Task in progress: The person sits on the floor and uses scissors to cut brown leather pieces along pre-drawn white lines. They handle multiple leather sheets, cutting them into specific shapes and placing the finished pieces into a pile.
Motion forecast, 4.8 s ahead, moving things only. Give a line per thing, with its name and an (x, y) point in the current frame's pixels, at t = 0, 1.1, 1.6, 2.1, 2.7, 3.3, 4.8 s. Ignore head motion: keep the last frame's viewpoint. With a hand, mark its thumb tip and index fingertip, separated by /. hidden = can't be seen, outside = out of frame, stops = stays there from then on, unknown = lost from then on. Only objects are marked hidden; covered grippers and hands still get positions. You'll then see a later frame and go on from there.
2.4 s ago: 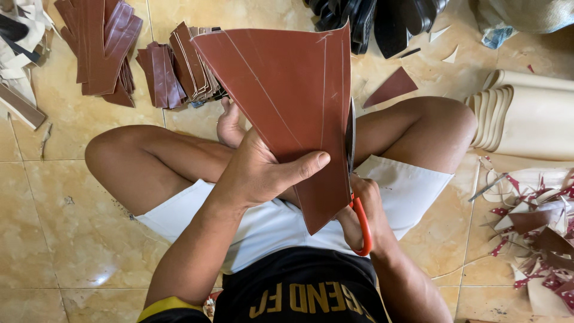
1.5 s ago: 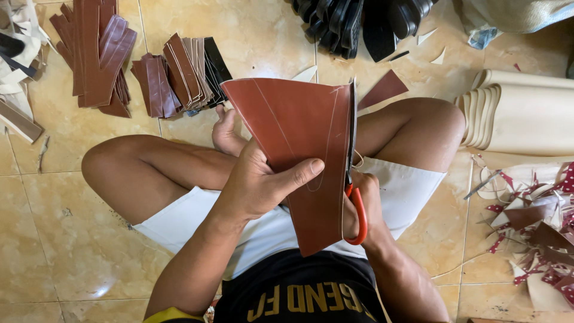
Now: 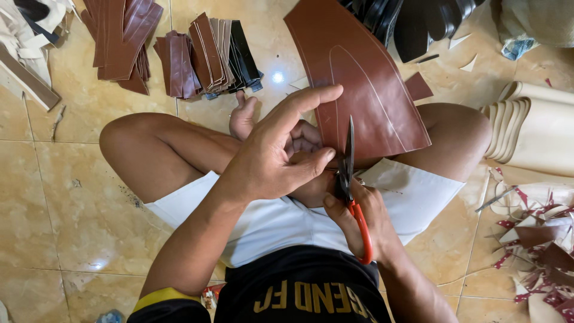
red-handled scissors: (349, 188) (342, 196) (352, 175) (353, 211) (357, 219) (363, 227) (362, 151)
brown leather piece: (359, 85) (331, 97) (332, 111) (327, 172) (366, 138) (361, 124) (363, 180)
left hand: (327, 158)/(331, 93) (314, 115)/(274, 40) (322, 124)/(302, 64) (266, 182)/(298, 137) (320, 188)/(345, 124) (333, 193)/(331, 116) (353, 169)/(348, 108)
right hand: (326, 197)/(330, 191) (323, 199)/(331, 208) (326, 190)/(328, 190) (359, 236)/(351, 239) (360, 247)/(352, 250) (339, 236)/(332, 234) (339, 158)/(330, 154)

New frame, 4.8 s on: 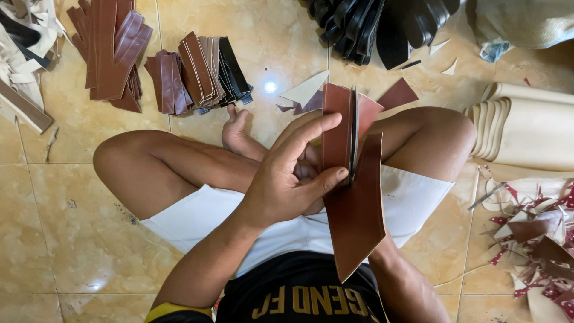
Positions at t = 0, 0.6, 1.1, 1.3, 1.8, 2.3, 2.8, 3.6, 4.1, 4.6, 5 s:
red-handled scissors: (352, 157) (405, 175) (414, 174) (344, 205) (342, 200) (351, 203) (350, 203) (364, 187) (400, 208) (401, 205) (400, 262)
brown leather piece: (352, 184) (333, 157) (319, 108) (295, 96) (312, 106) (320, 110) (302, 117) (84, 58) stops
left hand: (343, 174)/(335, 116) (310, 136)/(269, 83) (315, 137)/(309, 127) (289, 115)/(284, 108) (305, 131)/(300, 125) (308, 135)/(308, 122) (282, 133)/(283, 121) (240, 48)/(226, 28) unknown
right hand: (330, 164)/(322, 161) (368, 198)/(357, 185) (379, 175)/(387, 168) (332, 210)/(337, 210) (328, 207)/(332, 210) (336, 212)/(348, 220) (342, 207)/(355, 214) (350, 191)/(367, 201) (377, 199)/(373, 204) (381, 201)/(373, 212) (388, 265)/(385, 259)

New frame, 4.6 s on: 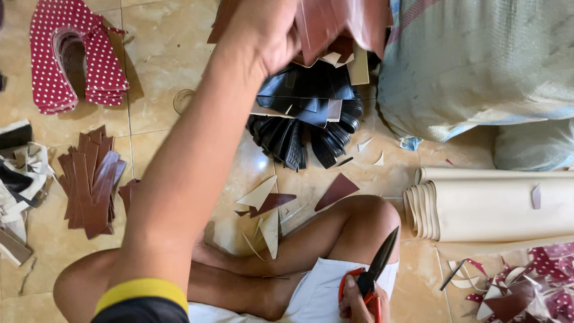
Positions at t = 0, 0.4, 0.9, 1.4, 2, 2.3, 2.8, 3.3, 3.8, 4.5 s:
red-handled scissors: (370, 278) outside outside outside outside outside outside (366, 310) (379, 297) (391, 263)
large marked brown leather sheet: hidden (351, 204) (350, 243) (351, 244) (353, 251) (350, 256) (352, 260) (358, 266) (357, 278) (303, 250)
right hand: (350, 277)/(347, 290) outside outside outside outside outside outside outside (367, 311)/(360, 309) (351, 271)/(346, 259)

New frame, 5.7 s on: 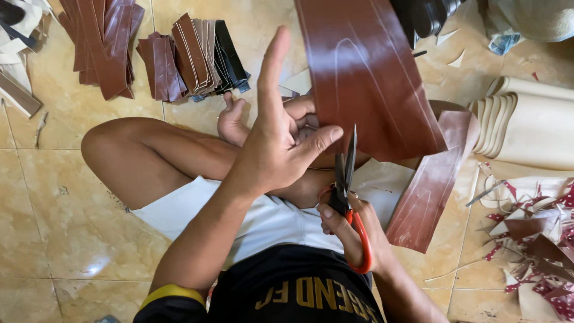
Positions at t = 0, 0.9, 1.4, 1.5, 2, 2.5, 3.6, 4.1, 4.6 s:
red-handled scissors: (345, 197) (351, 195) (356, 182) (356, 181) (357, 181) (357, 184) (364, 232) (361, 229) (360, 164)
large marked brown leather sheet: (368, 76) (368, 81) (359, 76) (362, 80) (360, 104) (339, 124) (365, 143) (350, 143) (354, 154)
left hand: (337, 128)/(282, 44) (337, 148)/(344, 71) (345, 161)/(348, 87) (344, 164)/(347, 89) (335, 143)/(338, 72) (297, 124)/(275, 68) (326, 202)/(328, 133) (329, 176)/(316, 111) (340, 184)/(326, 120)
right hand: (325, 208)/(324, 206) (332, 199)/(336, 217) (332, 194)/(336, 191) (332, 194)/(337, 197) (332, 210)/(332, 201) (337, 209)/(333, 207) (361, 260)/(344, 245) (333, 231)/(338, 239) (344, 205)/(338, 198)

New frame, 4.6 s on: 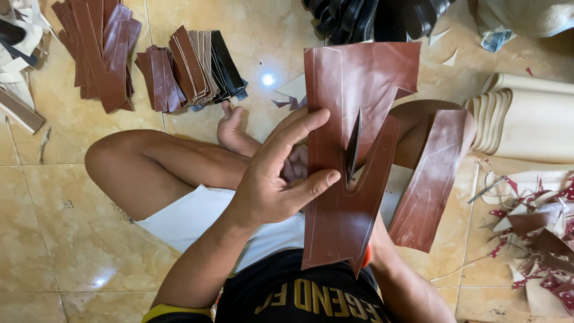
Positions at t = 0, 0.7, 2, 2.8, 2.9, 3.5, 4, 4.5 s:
red-handled scissors: (352, 166) (348, 163) (357, 177) (356, 199) (355, 196) (352, 191) (343, 201) (342, 202)
large marked brown leather sheet: (345, 153) (347, 177) (318, 179) (296, 197) (301, 187) (280, 118) (292, 93) (292, 96)
left hand: (333, 182)/(317, 120) (336, 158)/(324, 100) (319, 160)/(314, 110) (314, 195)/(331, 169) (313, 187)/(326, 154) (291, 143)/(292, 108) (319, 170)/(323, 101) (313, 156)/(312, 96)
right hand: (338, 206)/(333, 200) (330, 197)/(327, 186) (343, 198)/(337, 203) (343, 213)/(355, 211) (345, 205)/(356, 215) (338, 201)/(341, 203) (325, 211)/(330, 198) (329, 209)/(335, 220)

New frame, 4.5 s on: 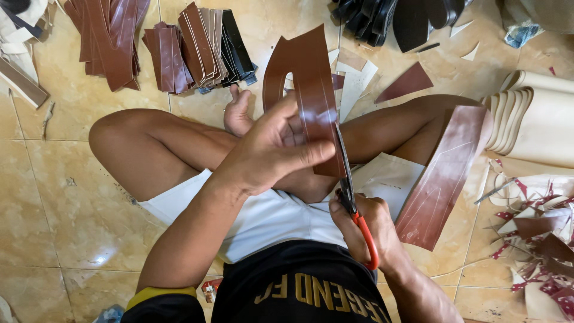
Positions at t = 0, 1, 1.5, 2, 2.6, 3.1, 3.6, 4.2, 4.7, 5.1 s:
red-handled scissors: (349, 197) (361, 176) (360, 180) (361, 181) (361, 178) (372, 168) (379, 175) (363, 170) (371, 179) (456, 149)
large marked brown leather sheet: (307, 85) (334, 84) (336, 101) (331, 131) (336, 141) (349, 159) (211, 7) (296, 118) (320, 108) (354, 160)
left hand: (325, 149)/(327, 87) (349, 161)/(344, 102) (320, 150)/(310, 93) (344, 149)/(338, 102) (345, 150)/(341, 105) (354, 169)/(352, 128) (222, 58)/(211, 34) (346, 151)/(347, 133) (324, 147)/(329, 120) (324, 157)/(353, 131)
right hand: (335, 204)/(340, 215) (342, 191)/(345, 183) (339, 199)/(341, 205) (339, 203)/(344, 189) (336, 198)/(342, 196) (344, 182)/(349, 189) (361, 176)/(356, 191) (337, 177)/(339, 166) (352, 183)/(346, 191) (412, 151)/(407, 142)

